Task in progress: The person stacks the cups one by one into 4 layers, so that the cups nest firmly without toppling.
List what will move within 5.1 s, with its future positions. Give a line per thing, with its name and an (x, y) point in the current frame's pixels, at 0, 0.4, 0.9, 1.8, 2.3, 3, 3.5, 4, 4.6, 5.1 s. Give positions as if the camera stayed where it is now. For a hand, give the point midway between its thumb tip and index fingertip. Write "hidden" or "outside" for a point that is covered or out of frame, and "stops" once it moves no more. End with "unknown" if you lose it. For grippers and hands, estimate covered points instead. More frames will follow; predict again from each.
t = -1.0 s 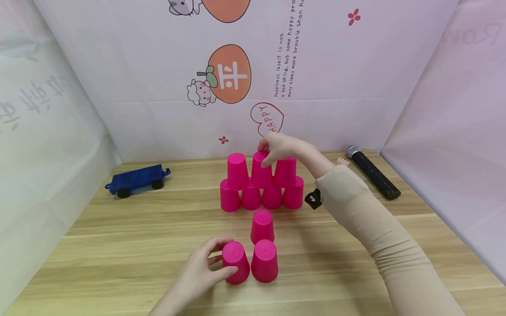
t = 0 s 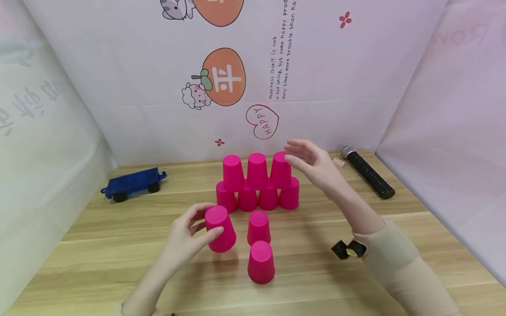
pink plastic cup: (221, 229) (223, 202) (228, 167) (240, 143) stops
pink plastic cup: (261, 262) (261, 262) (261, 262) (261, 262) (261, 262) (260, 262) (261, 262) (270, 259) (290, 233) (305, 194)
left hand: (225, 216) (226, 191) (230, 153) (243, 129) (248, 130) (248, 130) (247, 132) (235, 137) (221, 165) (226, 191)
right hand: (291, 150) (290, 203) (282, 243) (269, 253) (266, 254) (263, 257) (263, 257) (273, 250) (294, 226) (309, 187)

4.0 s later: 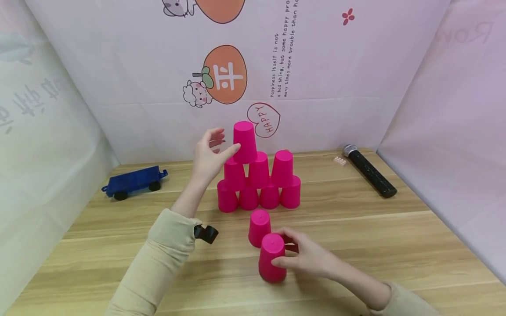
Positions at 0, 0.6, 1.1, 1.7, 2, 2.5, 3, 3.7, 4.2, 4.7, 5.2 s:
pink plastic cup: (272, 258) (292, 232) (307, 193) (297, 156) (290, 142) (279, 136) (273, 139) stops
pink plastic cup: (259, 228) (259, 228) (259, 228) (259, 228) (259, 228) (259, 228) (261, 228) (261, 228) (259, 229) (253, 226) (235, 204)
left hand: (236, 136) (223, 164) (227, 190) (244, 206) (250, 209) (262, 216) (266, 217) (266, 218) (265, 218) (257, 213) (240, 192)
right hand: (275, 249) (296, 225) (311, 185) (302, 146) (296, 132) (284, 126) (277, 130) (275, 132) (275, 132) (281, 130) (304, 138)

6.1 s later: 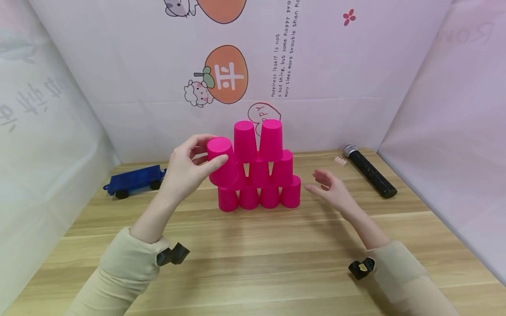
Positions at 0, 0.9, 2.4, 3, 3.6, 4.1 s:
pink plastic cup: (224, 162) (223, 123) (255, 103) (258, 105) stops
left hand: (225, 148) (225, 105) (260, 85) (264, 87) (260, 88) (246, 101)
right hand: (316, 178) (304, 188) (295, 188) stops

